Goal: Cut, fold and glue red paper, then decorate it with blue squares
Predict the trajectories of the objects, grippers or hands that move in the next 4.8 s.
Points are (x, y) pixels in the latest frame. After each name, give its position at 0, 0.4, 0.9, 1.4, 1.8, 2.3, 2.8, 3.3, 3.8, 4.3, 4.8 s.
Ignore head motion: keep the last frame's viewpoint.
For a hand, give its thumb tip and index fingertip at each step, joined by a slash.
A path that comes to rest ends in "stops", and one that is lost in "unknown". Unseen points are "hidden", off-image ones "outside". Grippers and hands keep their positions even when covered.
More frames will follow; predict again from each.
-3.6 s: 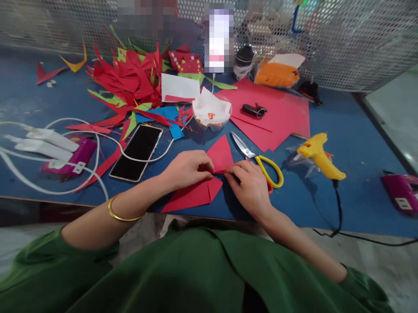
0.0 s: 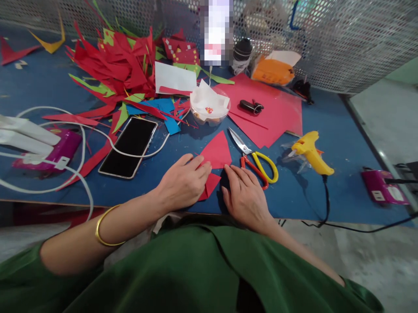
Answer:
folded red paper: (214, 165) (212, 171) (215, 163) (210, 170) (214, 164) (216, 163) (220, 172) (219, 178) (213, 168) (214, 167) (219, 174)
left hand: (206, 178)/(212, 168) (200, 174)/(216, 162) (206, 180)/(218, 163) (195, 172)/(209, 156) (211, 166)/(209, 164) (213, 170)/(219, 167) (206, 181)/(206, 166) (207, 179)/(206, 175) (201, 171)/(202, 170) (200, 176)/(202, 171) (198, 167)/(201, 170)
right hand: (223, 186)/(224, 167) (223, 186)/(224, 168) (212, 188)/(212, 171) (227, 169)/(223, 168) (225, 166)/(221, 168) (244, 175)/(235, 173) (228, 203)/(221, 197) (217, 168)/(215, 172) (215, 169)/(216, 173) (215, 170)/(215, 174) (221, 163)/(218, 165)

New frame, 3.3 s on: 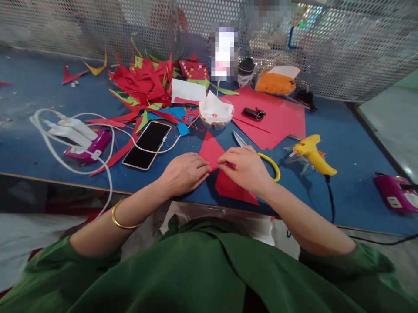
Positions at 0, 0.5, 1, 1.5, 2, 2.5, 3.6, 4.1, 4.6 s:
folded red paper: (222, 172) (218, 163) (218, 163) (222, 169) (221, 169) (219, 165) stops
left hand: (211, 173)/(211, 170) (207, 165)/(208, 165) (205, 170)/(208, 167) (204, 162)/(207, 166) (204, 163)/(205, 165) (200, 160)/(203, 161) (204, 160)/(202, 162) (209, 176)/(214, 165) (216, 184)/(216, 166)

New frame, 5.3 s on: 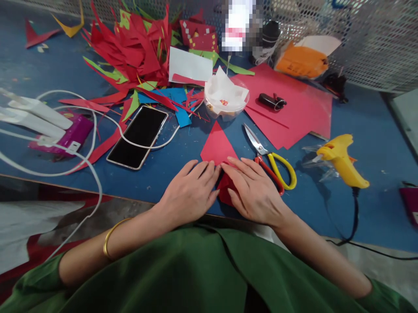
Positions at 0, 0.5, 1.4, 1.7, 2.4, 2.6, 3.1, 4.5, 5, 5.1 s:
folded red paper: (221, 162) (220, 161) (222, 164) (221, 161) (232, 175) (229, 170) (252, 148) (242, 146) (236, 156) (235, 157)
yellow hot glue gun: (340, 158) (340, 158) (340, 158) (340, 158) (340, 158) (340, 158) (340, 158) (337, 151) (359, 143) (370, 139)
left hand: (219, 188)/(221, 168) (215, 185)/(215, 164) (205, 187)/(212, 168) (210, 183)/(217, 167) (213, 162)/(208, 161) (220, 150)/(215, 147) (243, 113)/(236, 111) (241, 129)/(243, 129) (244, 131)/(246, 137) (245, 131)/(246, 136)
right hand: (228, 190)/(221, 168) (227, 189)/(221, 167) (224, 192)/(220, 169) (223, 193)/(219, 169) (231, 155)/(233, 137) (226, 141)/(230, 126) (275, 110)/(256, 117) (334, 161)/(335, 159) unknown

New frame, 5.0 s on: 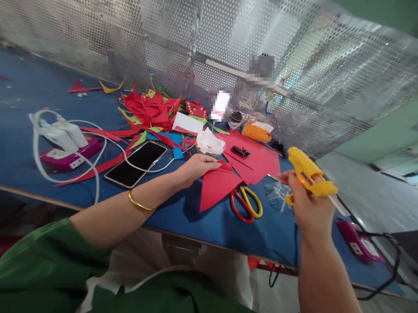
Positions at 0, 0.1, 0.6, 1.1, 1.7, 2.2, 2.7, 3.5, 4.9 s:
yellow hot glue gun: (280, 173) (278, 168) (249, 179) (242, 181) stops

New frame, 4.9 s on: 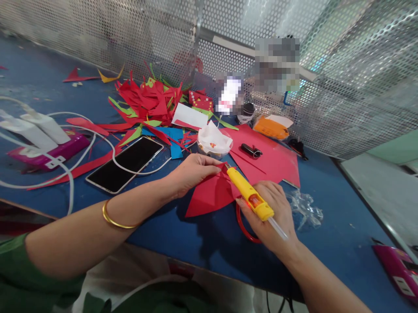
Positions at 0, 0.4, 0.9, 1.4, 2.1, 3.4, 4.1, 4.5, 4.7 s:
folded red paper: (212, 191) (212, 190) (212, 191) (211, 190) (216, 185) (217, 171) (228, 187) (228, 189) (229, 193)
yellow hot glue gun: (250, 194) (248, 195) (249, 194) (248, 196) (268, 182) (313, 210) stops
left hand: (222, 171)/(229, 169) (222, 170)/(228, 168) (222, 169)/(228, 167) (222, 170)/(228, 167) (223, 169)/(226, 166) (223, 153)/(220, 148) (222, 155)/(222, 173) (230, 175)/(227, 181) (229, 178)/(229, 183)
right hand: (239, 196)/(249, 205) (238, 197)/(249, 206) (239, 196)/(250, 206) (239, 197)/(249, 207) (255, 185)/(259, 190) (257, 163)/(234, 182) (249, 170)/(251, 168) (246, 171)/(245, 171) (236, 175)/(238, 177)

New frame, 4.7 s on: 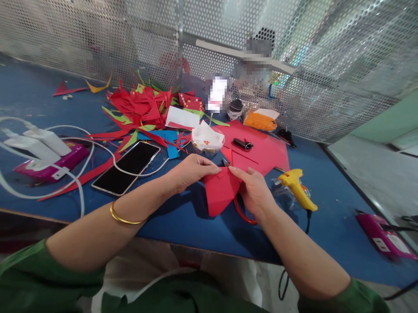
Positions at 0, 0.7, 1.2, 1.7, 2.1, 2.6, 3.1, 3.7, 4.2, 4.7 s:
folded red paper: (224, 183) (229, 180) (227, 181) (224, 183) (228, 182) (229, 183) (224, 177) (207, 197) (217, 185) (224, 170)
left hand: (223, 170)/(223, 175) (231, 172)/(224, 181) (229, 170)/(223, 179) (228, 172)/(221, 180) (228, 178)/(220, 182) (230, 177)/(217, 184) (224, 169)/(218, 178) (216, 172)/(224, 167) (224, 173)/(226, 173) (224, 166)/(221, 169)
right hand: (229, 166)/(231, 168) (230, 167)/(236, 166) (228, 167)/(234, 165) (226, 169)/(230, 168) (230, 166)/(235, 167) (230, 165)/(236, 166) (240, 160)/(246, 160) (203, 169)/(199, 165) (228, 164)/(225, 176) (267, 162)/(278, 169)

